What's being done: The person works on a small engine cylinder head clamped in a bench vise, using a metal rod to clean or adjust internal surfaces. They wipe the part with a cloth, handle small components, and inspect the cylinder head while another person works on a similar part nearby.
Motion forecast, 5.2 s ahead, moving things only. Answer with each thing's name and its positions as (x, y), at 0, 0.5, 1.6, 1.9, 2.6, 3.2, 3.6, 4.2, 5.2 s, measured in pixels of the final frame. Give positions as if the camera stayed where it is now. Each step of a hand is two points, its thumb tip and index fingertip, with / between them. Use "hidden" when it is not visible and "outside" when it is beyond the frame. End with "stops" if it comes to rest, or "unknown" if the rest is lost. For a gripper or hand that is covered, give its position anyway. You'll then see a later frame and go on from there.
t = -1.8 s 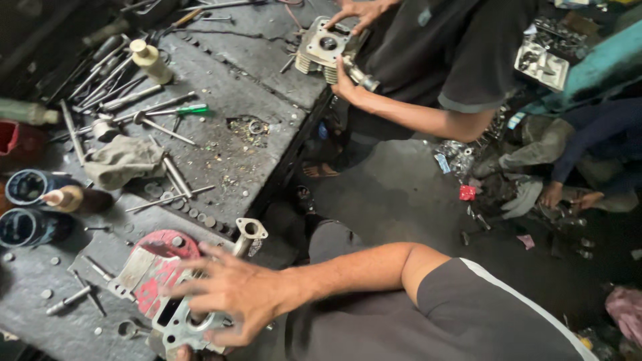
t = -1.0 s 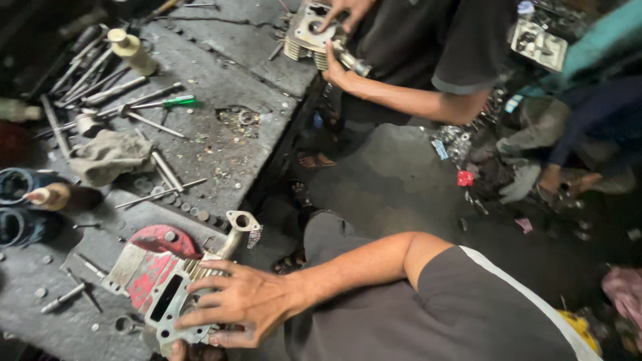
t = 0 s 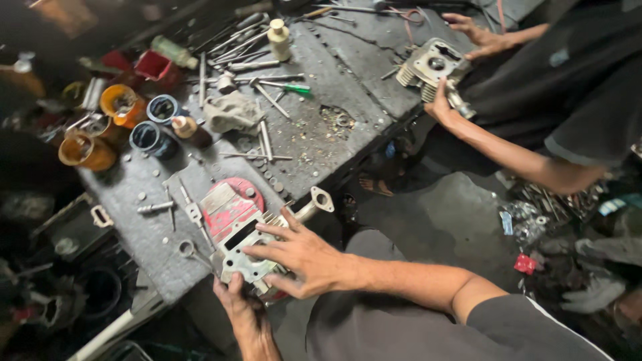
small engine valve: (260, 251) (249, 247) hidden hidden (202, 152) (196, 123) (241, 152) (262, 143) outside
left hand: (235, 275)/(221, 261) (238, 265)/(220, 253) (231, 270)/(221, 259) (230, 274)/(221, 265) (259, 325)/(250, 330) (328, 303)/(333, 304) (249, 263)/(220, 262) (269, 261)/(251, 254) outside
right hand: (274, 272)/(254, 245) (274, 262)/(254, 236) (249, 267)/(226, 265) (287, 155)/(259, 146) (205, 160)/(200, 152) (192, 131)/(191, 121) (239, 167)/(237, 164) (267, 137)/(263, 134) (175, 102)/(161, 73)

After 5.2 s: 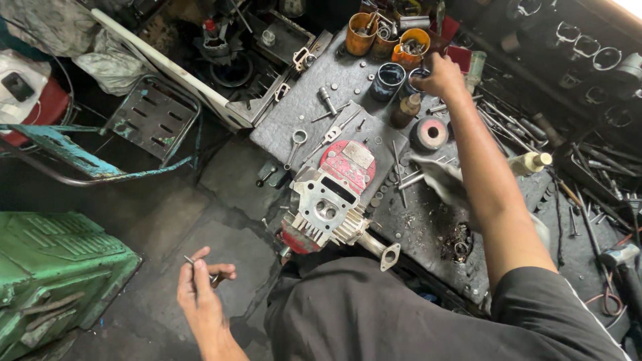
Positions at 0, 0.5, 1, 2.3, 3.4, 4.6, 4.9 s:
small engine valve: (205, 271) (209, 270) (212, 264) (239, 245) (379, 228) (342, 241) (325, 243)
left hand: (197, 261)/(207, 249) (205, 259)/(213, 247) (202, 258)/(208, 245) (231, 244)/(232, 237) (376, 232)/(375, 234) (327, 246)/(321, 247) (315, 249)/(304, 245)
right hand: (413, 82)/(435, 60) (423, 89)/(428, 58) (436, 93)/(420, 83) (500, 123)/(434, 105) (432, 283)/(391, 206) (434, 110)/(435, 85) (418, 94)/(415, 80)

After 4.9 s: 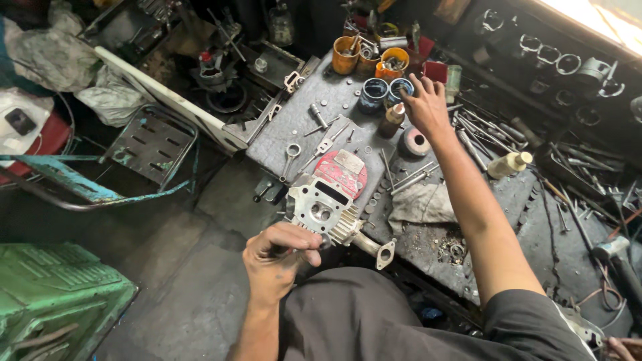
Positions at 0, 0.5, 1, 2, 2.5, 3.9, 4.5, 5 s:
small engine valve: (322, 243) (317, 242) (373, 223) (362, 227) (363, 223) (398, 234) (375, 224) (357, 230)
left hand: (313, 249)/(302, 245) (314, 247)/(301, 239) (362, 231)/(350, 226) (355, 231)/(342, 228) (357, 227)/(340, 220) (340, 234)/(342, 233) (350, 292)/(362, 293) (320, 246)/(314, 242)
right hand: (406, 106)/(401, 93) (426, 118)/(443, 79) (443, 222)/(387, 187) (395, 236)/(439, 190) (384, 204)/(375, 190) (400, 229)/(410, 216) (374, 227)/(392, 213) (361, 226)/(359, 211)

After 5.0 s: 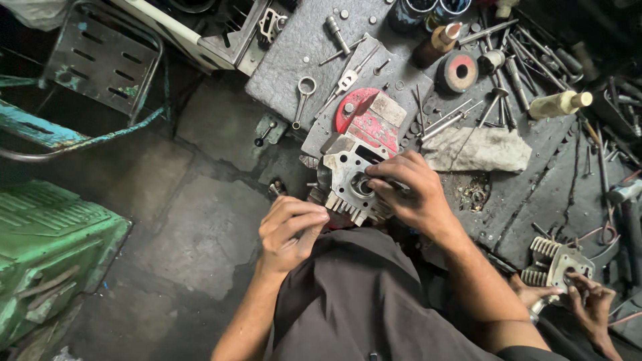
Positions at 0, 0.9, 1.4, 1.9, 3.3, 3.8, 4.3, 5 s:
grey cloth rag: (476, 150) (476, 150) (506, 151) (535, 160) (509, 175) (501, 166) (510, 175) (510, 175)
small engine valve: (365, 186) (344, 179) (363, 203) stops
long dark rod: hidden hidden hidden hidden (584, 71) (584, 71) (573, 54) (598, 104)
left hand: (328, 215)/(322, 215) (339, 201)/(333, 199) (338, 204)/(332, 202) (359, 196)/(353, 193) unknown
right hand: (373, 186)/(372, 170) (369, 207)/(351, 181) (453, 155)/(451, 135) (556, 169)/(557, 167) (498, 157)/(506, 149) (477, 160)/(480, 160) (541, 87)/(550, 78) (574, 100)/(577, 90)

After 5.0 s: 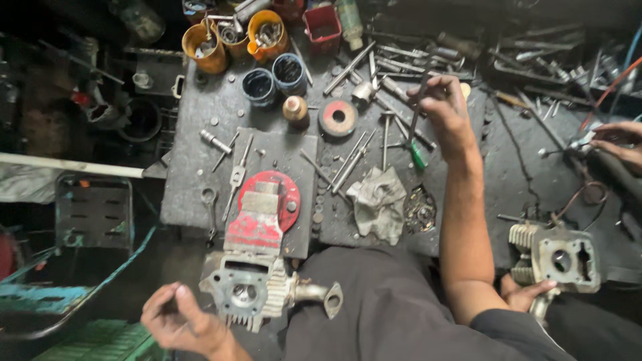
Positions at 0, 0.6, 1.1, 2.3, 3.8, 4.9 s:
small engine valve: (250, 293) (250, 293) (272, 248) (277, 260) (287, 261) hidden
long dark rod: (417, 108) (350, 232) hidden hidden hidden hidden
left hand: (181, 287)/(172, 294) (209, 270)/(199, 272) (277, 302)/(256, 280) (263, 316)/(264, 310) (280, 317)/(263, 282) (185, 159)/(206, 153)
right hand: (411, 103)/(415, 89) (339, 231)/(328, 214) (325, 241)/(320, 238) (323, 252)/(318, 243) (337, 249)/(327, 239) (367, 163)/(370, 159)

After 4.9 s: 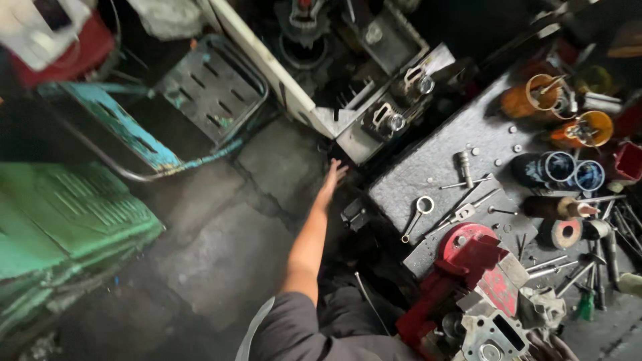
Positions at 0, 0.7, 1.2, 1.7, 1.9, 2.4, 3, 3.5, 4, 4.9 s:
grey cloth rag: (543, 306) (543, 306) (543, 306) (543, 306) (543, 306) (543, 306) (543, 306) (543, 306) (543, 306) (527, 304)
left hand: (335, 153)/(343, 155) (331, 152)/(345, 155) (318, 158)/(330, 151) outside outside outside outside (439, 312)/(440, 294) (434, 319)/(438, 307) (437, 354)/(433, 332)
right hand: (544, 325)/(537, 316) (545, 326)/(544, 320) (554, 352)/(552, 343) outside/(579, 351) outside outside outside outside/(554, 351) (509, 356)/(511, 346) (565, 357)/(587, 360)

